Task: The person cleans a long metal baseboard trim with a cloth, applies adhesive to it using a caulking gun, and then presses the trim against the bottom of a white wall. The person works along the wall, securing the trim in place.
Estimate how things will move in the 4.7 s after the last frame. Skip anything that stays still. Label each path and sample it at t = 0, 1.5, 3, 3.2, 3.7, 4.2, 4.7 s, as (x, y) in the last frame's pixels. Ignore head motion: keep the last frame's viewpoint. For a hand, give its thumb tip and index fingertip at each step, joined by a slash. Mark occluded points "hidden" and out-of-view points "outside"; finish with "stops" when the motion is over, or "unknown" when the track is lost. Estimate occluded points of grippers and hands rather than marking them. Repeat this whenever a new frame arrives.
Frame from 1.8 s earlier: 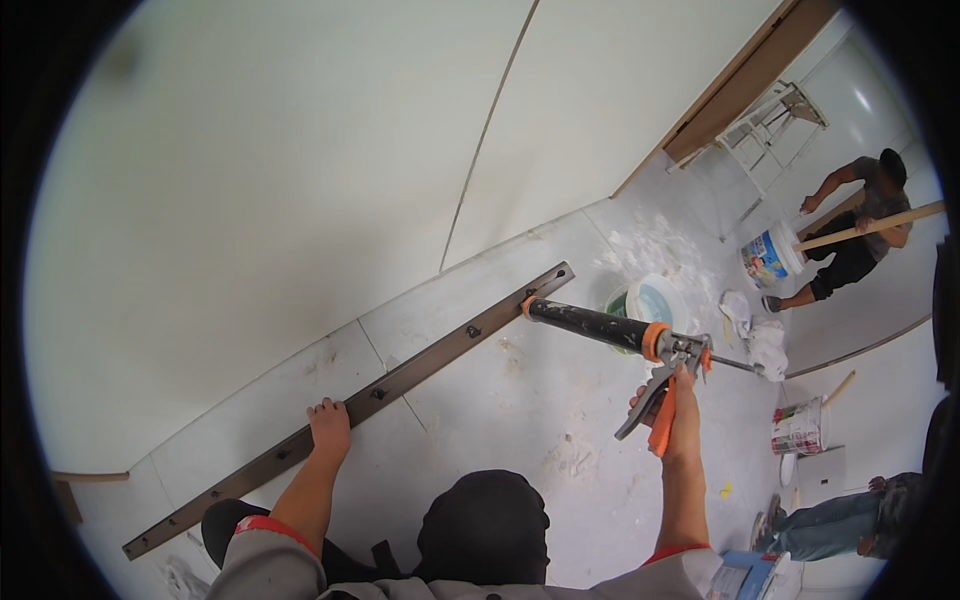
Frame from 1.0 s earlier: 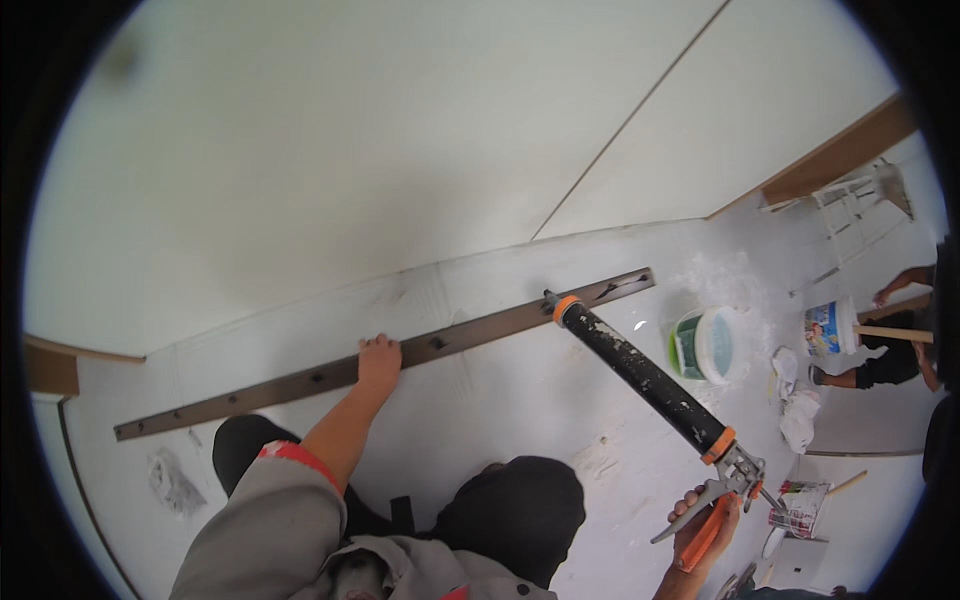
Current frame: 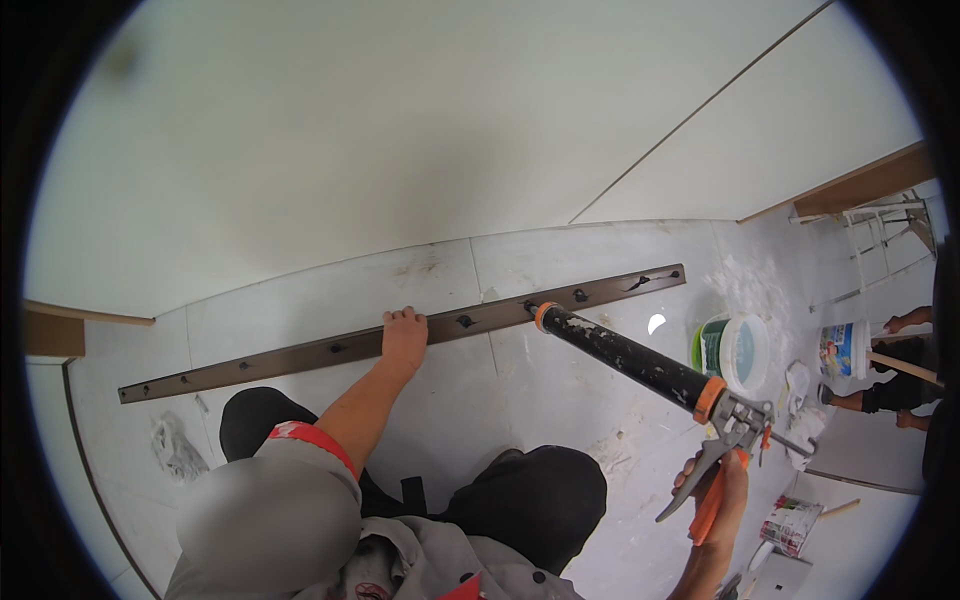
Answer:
black and orange caulking gun: (653, 369) (553, 355) (469, 342) (464, 347) (252, 463) hidden hidden
long brown metal baseboard trim: (420, 331) (387, 339) stops
left hand: (413, 335)/(413, 320) (447, 338)/(477, 342) (331, 362)/(372, 361) (335, 363)/(378, 355) (168, 392)/(211, 360) unknown
right hand: (735, 452)/(706, 453) (746, 396)/(663, 411) (732, 347)/(650, 397) (772, 404)/(679, 445) unknown

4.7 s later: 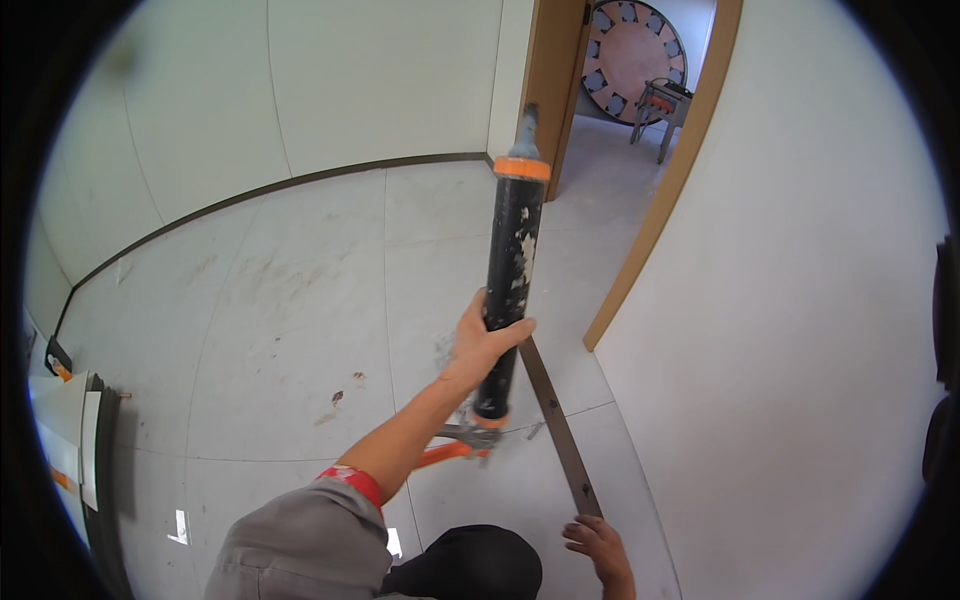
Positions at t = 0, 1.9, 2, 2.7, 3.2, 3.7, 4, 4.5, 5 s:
black and orange caulking gun: (507, 300) (422, 373) (425, 375) (400, 363) (390, 334) (329, 337) (325, 364) (350, 371) (345, 372)
long brown metal baseboard trim: (578, 477) (578, 477) (578, 477) (578, 477) (578, 477) (510, 483) (527, 483) (543, 499) (546, 534)
left hand: (530, 323)/(511, 306) (447, 402)/(461, 388) (448, 402)/(463, 389) (425, 396)/(439, 378) (409, 363)/(425, 350) (357, 365)/(368, 352) (346, 383)/(342, 370) (367, 388)/(357, 386) (358, 390)/(346, 384)
right hand: (583, 527)/(578, 520) outside outside outside outside outside outside outside outside

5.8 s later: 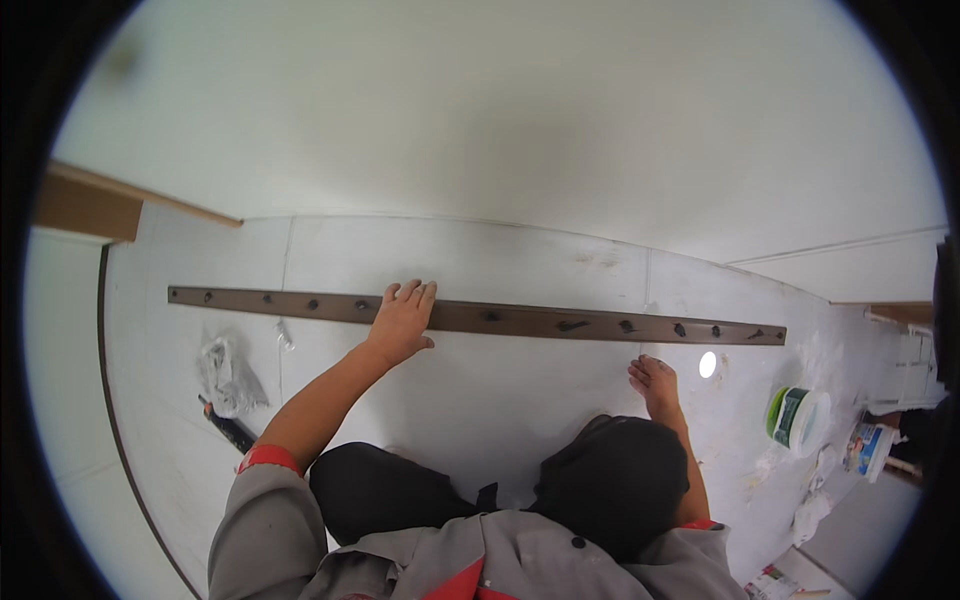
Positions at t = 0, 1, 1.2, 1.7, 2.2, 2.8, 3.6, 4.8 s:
long brown metal baseboard trim: (492, 318) (545, 331) (539, 327) (577, 320) (606, 305) (627, 300) (632, 294) (565, 284)
left hand: (429, 343)/(434, 287) (384, 318)/(376, 304) (307, 321)/(312, 328) (318, 317)/(331, 309) (352, 297)/(356, 294) (420, 303)/(409, 304) (430, 285)/(429, 295) (478, 278)/(477, 282)
right hand: (647, 357)/(640, 359) (651, 338)/(648, 342) (662, 340)/(659, 343) (696, 328)/(693, 332) (726, 311)/(722, 314) (749, 296)/(746, 301) (759, 292)/(758, 295) (622, 295)/(624, 283)

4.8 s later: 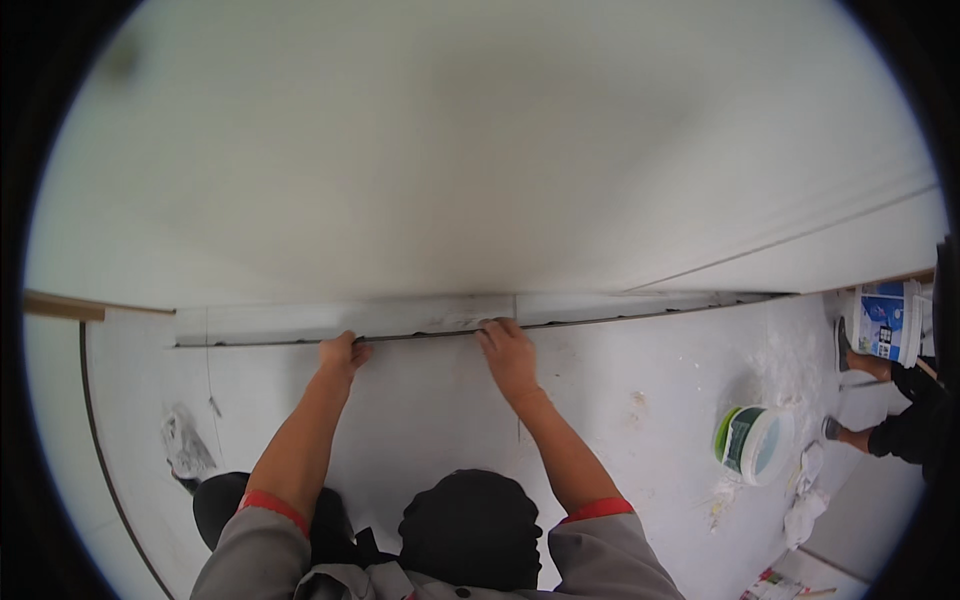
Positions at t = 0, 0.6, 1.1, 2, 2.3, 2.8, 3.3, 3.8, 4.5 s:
long brown metal baseboard trim: (435, 333) (460, 350) (478, 363) (490, 363) (486, 364) (505, 360) (412, 358) (413, 347) (402, 361)
left hand: (346, 335)/(348, 339) (349, 353)/(353, 361) (313, 383)/(320, 392) (274, 386)/(279, 397) (271, 387)/(274, 398) (298, 383)/(304, 391) (333, 361)/(339, 369) (350, 345)/(357, 353) (376, 354)/(385, 368)
right hand: (475, 337)/(477, 325) (582, 339)/(587, 336) (646, 360)/(644, 357) (641, 313)/(645, 304) (631, 305)/(637, 301) (596, 394)/(600, 391) (547, 401)/(552, 395) (491, 353)/(494, 344) (481, 362)/(481, 362)

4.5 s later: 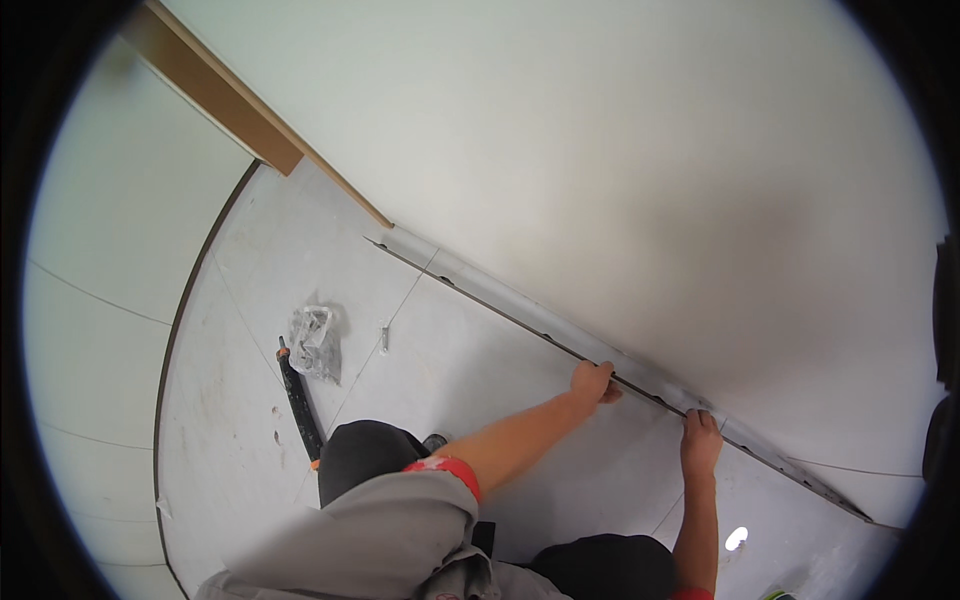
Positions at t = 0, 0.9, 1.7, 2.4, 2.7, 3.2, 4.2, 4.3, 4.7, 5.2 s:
long brown metal baseboard trim: (630, 385) (560, 340) (560, 341) (553, 326) (554, 320) (556, 323) (573, 330) (588, 339) (563, 326) (538, 315)
left hand: (612, 367)/(610, 382) (438, 264)/(416, 260) (447, 258)/(429, 256) (452, 254)/(433, 251) (451, 253)/(432, 249) (453, 253)/(441, 250) (447, 262)/(435, 248) (463, 263)/(448, 247) (452, 264)/(439, 251) (442, 256)/(434, 246)
right hand: (690, 423)/(690, 422) (693, 418)/(696, 412) (693, 428)/(689, 421) (695, 423)/(694, 418) (694, 417)/(698, 405) (699, 420)/(708, 408) (695, 400)/(693, 393) (697, 411)/(699, 400) (667, 405)/(665, 403) (616, 384)/(628, 382)

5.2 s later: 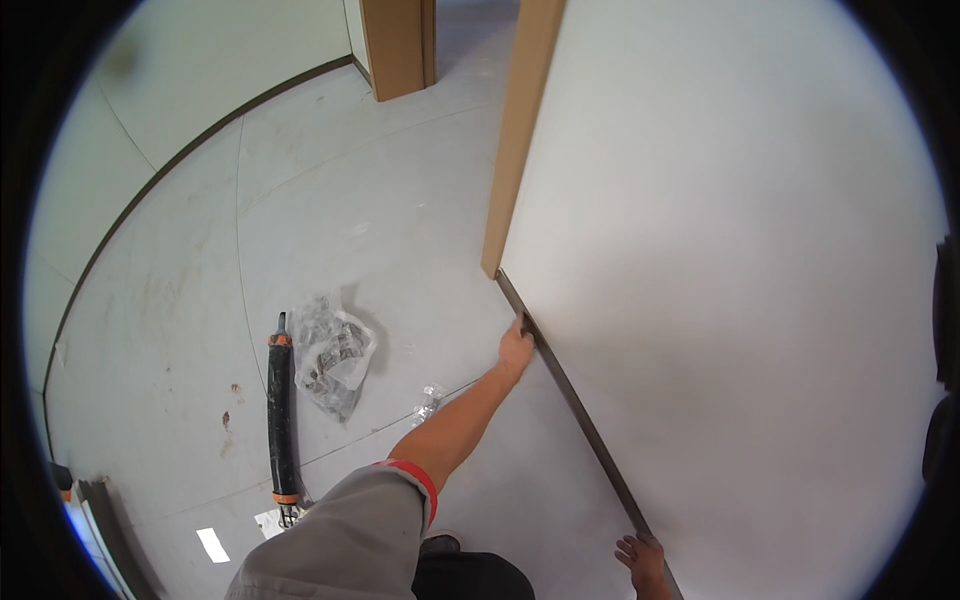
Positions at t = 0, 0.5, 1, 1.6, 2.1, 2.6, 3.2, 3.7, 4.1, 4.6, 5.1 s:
long brown metal baseboard trim: (605, 457) (612, 462) (617, 474) (627, 500) (622, 513) (620, 511) (640, 531) (642, 536) (624, 517) stops
left hand: (531, 334)/(524, 313) (527, 320)/(517, 298) (522, 311)/(513, 291) (561, 376)/(568, 364) (606, 483)/(608, 478) (603, 479)/(607, 473) (627, 507)/(631, 504) (652, 537)/(655, 531) (661, 546)/(662, 540) (640, 584)/(632, 565) outside
right hand: (637, 543)/(639, 537) (688, 580)/(686, 571) outside/(699, 595) outside (664, 599)/(667, 591) (673, 577)/(676, 569) outside outside (679, 595)/(683, 590) (686, 599)/(684, 592) (689, 586)/(687, 578)

